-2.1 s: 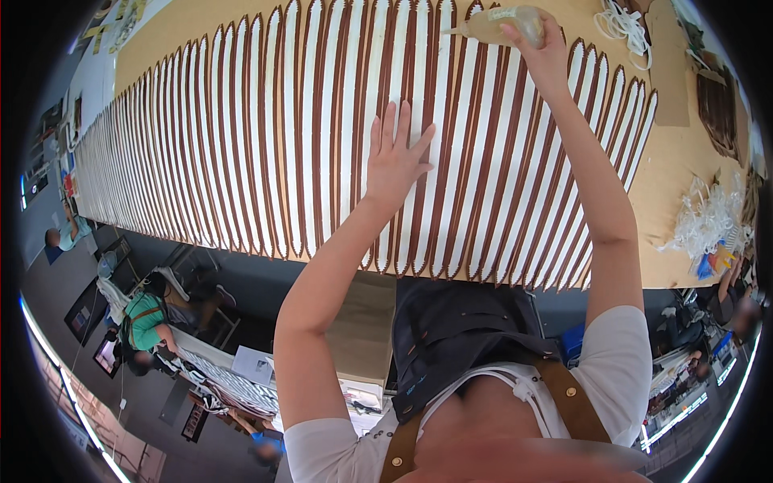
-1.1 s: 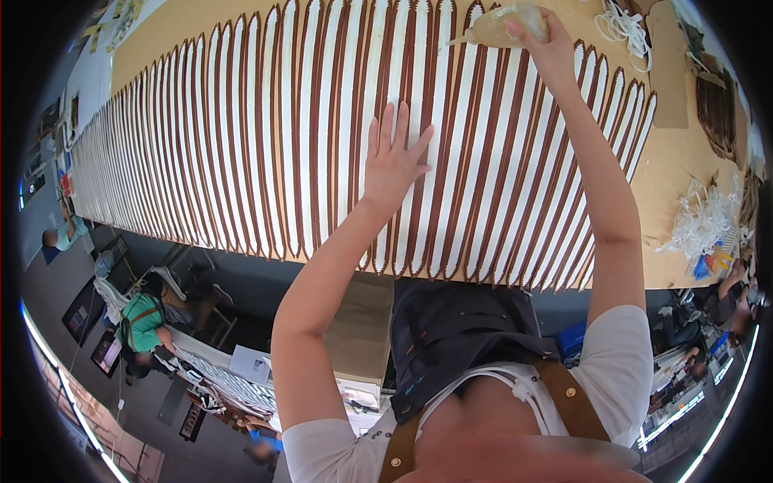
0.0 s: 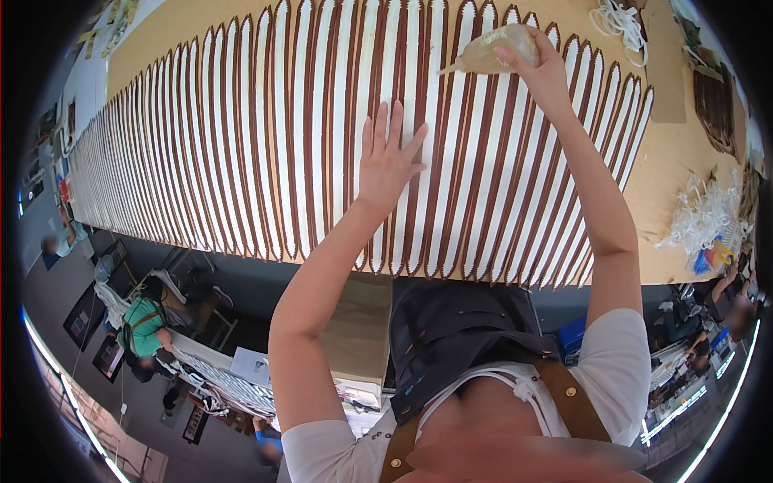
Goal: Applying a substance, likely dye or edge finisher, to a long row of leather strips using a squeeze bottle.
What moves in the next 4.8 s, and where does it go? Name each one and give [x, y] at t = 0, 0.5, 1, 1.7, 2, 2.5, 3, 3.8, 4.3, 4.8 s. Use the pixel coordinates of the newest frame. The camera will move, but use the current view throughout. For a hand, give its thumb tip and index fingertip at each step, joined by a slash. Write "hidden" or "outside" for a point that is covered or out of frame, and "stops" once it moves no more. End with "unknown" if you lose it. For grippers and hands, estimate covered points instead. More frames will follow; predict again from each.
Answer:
translucent squeeze bottle: [498, 51] [549, 16] [521, 17] [520, 54] [523, 40] [535, 29] [529, 26] [537, 43] [530, 32] [547, 34]
left hand: [421, 168]/[427, 126] [443, 168]/[449, 124] [444, 172]/[452, 129] stops
right hand: [497, 50]/[516, 29] [568, 20]/[558, 10] [529, 16]/[551, 5] [522, 59]/[537, 40] [530, 40]/[548, 27] [546, 29]/[557, 20] [541, 25]/[566, 17] [541, 47]/[559, 35] [534, 34]/[553, 23] [572, 32]/[551, 22]

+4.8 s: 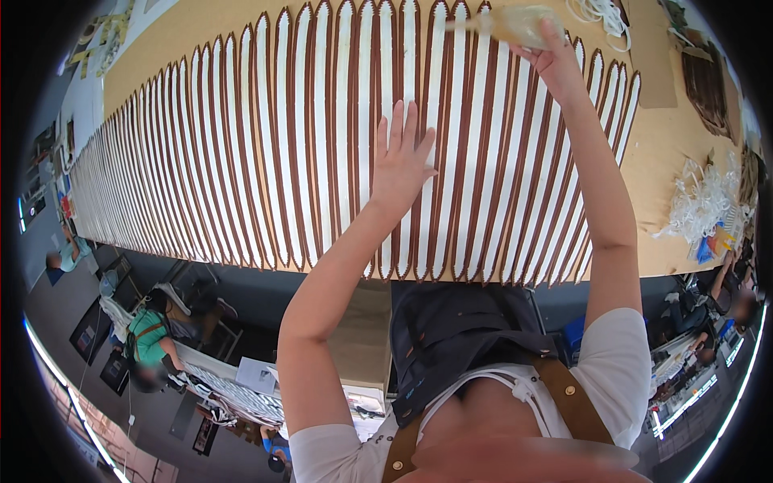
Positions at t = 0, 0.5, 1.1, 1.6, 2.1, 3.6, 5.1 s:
translucent squeeze bottle: [521, 27] [517, 13] [510, 60] [517, 37] [525, 16] [518, 63] [530, 75]
right hand: [545, 21]/[525, 14] [525, 14]/outside [511, 59]/[526, 40] [522, 38]/[540, 24] [535, 17]/[562, 8] [521, 62]/[533, 41] [530, 73]/[544, 52]

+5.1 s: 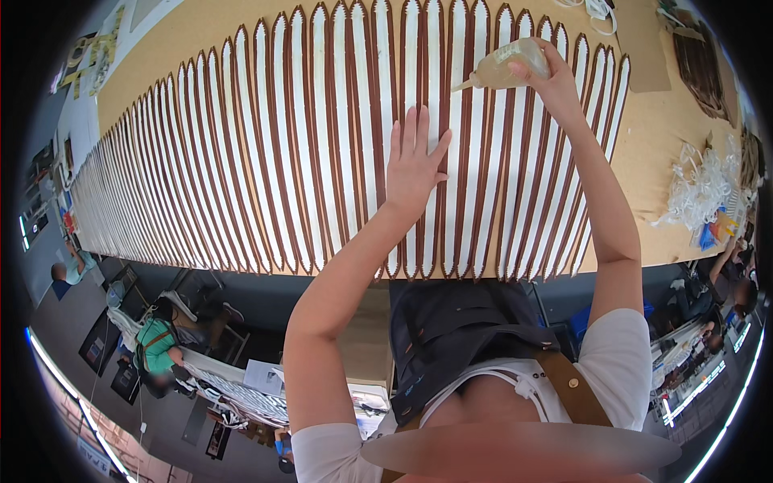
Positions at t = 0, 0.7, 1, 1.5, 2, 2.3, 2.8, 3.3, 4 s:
translucent squeeze bottle: [510, 65] [510, 60] [525, 12] [524, 22] [517, 69] [527, 33] [554, 36] [537, 15] [532, 74]
right hand: [509, 63]/[524, 41] [511, 54]/[527, 33] [537, 16]/[567, 6] [536, 20]/[561, 7] [518, 67]/[532, 43] [531, 34]/[551, 18] [565, 36]/[556, 29] [546, 15]/[563, 3] [533, 71]/[547, 51]

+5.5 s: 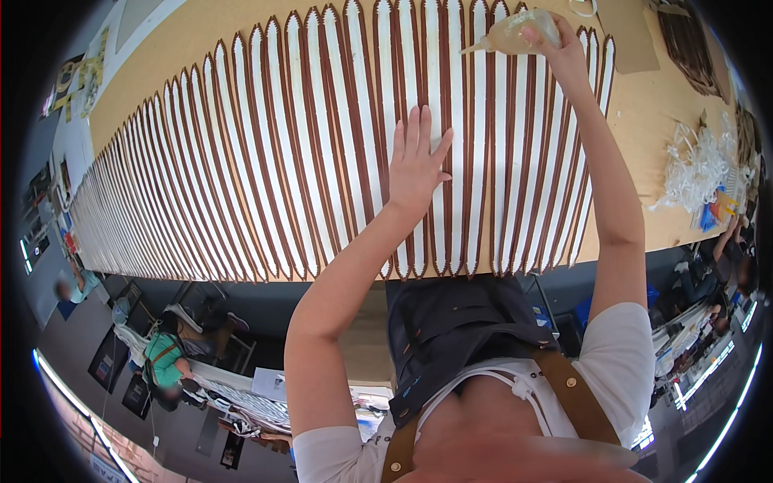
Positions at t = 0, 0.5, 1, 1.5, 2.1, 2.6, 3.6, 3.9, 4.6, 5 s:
translucent squeeze bottle: [521, 34] [520, 47] [519, 49] [596, 146] [591, 191] [627, 163] [527, 1] [526, 3] [522, 57] [533, 17]
right hand: [527, 30]/[539, 16] [522, 48]/[532, 29] [526, 45]/[536, 29] [607, 143]/[587, 127] [610, 200]/[594, 185] [639, 168]/[633, 157] [526, 0]/outside [527, 1]/outside [523, 56]/[533, 39] [539, 16]/[548, 11]

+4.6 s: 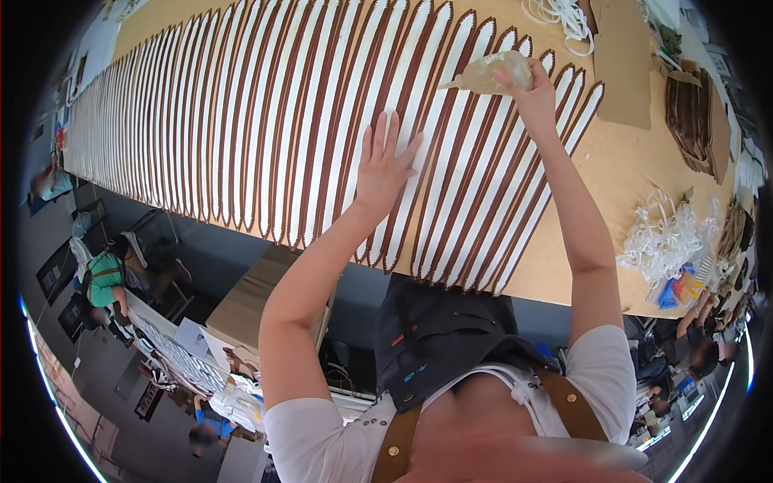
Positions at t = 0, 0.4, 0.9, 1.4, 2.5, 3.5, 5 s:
translucent squeeze bottle: [495, 74] [520, 41] [501, 64] [526, 35] [506, 76] [525, 65] hidden
right hand: [493, 71]/[513, 62] [523, 39]/[539, 40] [506, 57]/[522, 53] [528, 30]/[546, 32] [511, 72]/[522, 63] [527, 61]/[543, 58] unknown

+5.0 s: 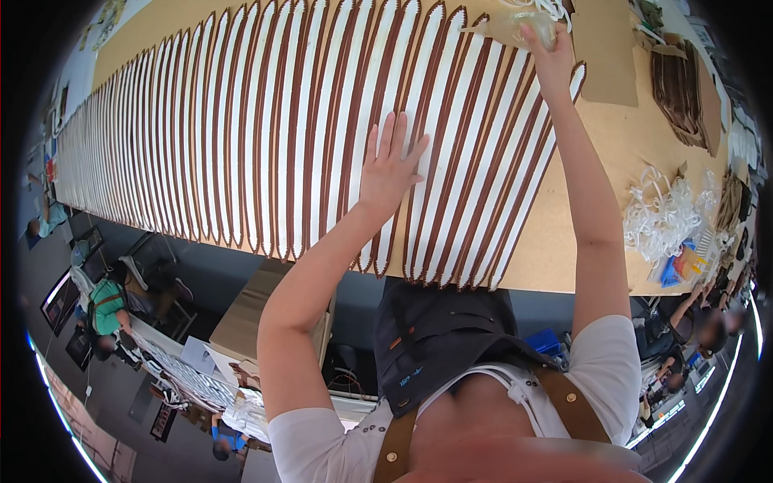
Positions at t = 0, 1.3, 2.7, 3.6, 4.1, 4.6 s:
translucent squeeze bottle: hidden [511, 74] [518, 77] [542, 42] [532, 66] [530, 77]

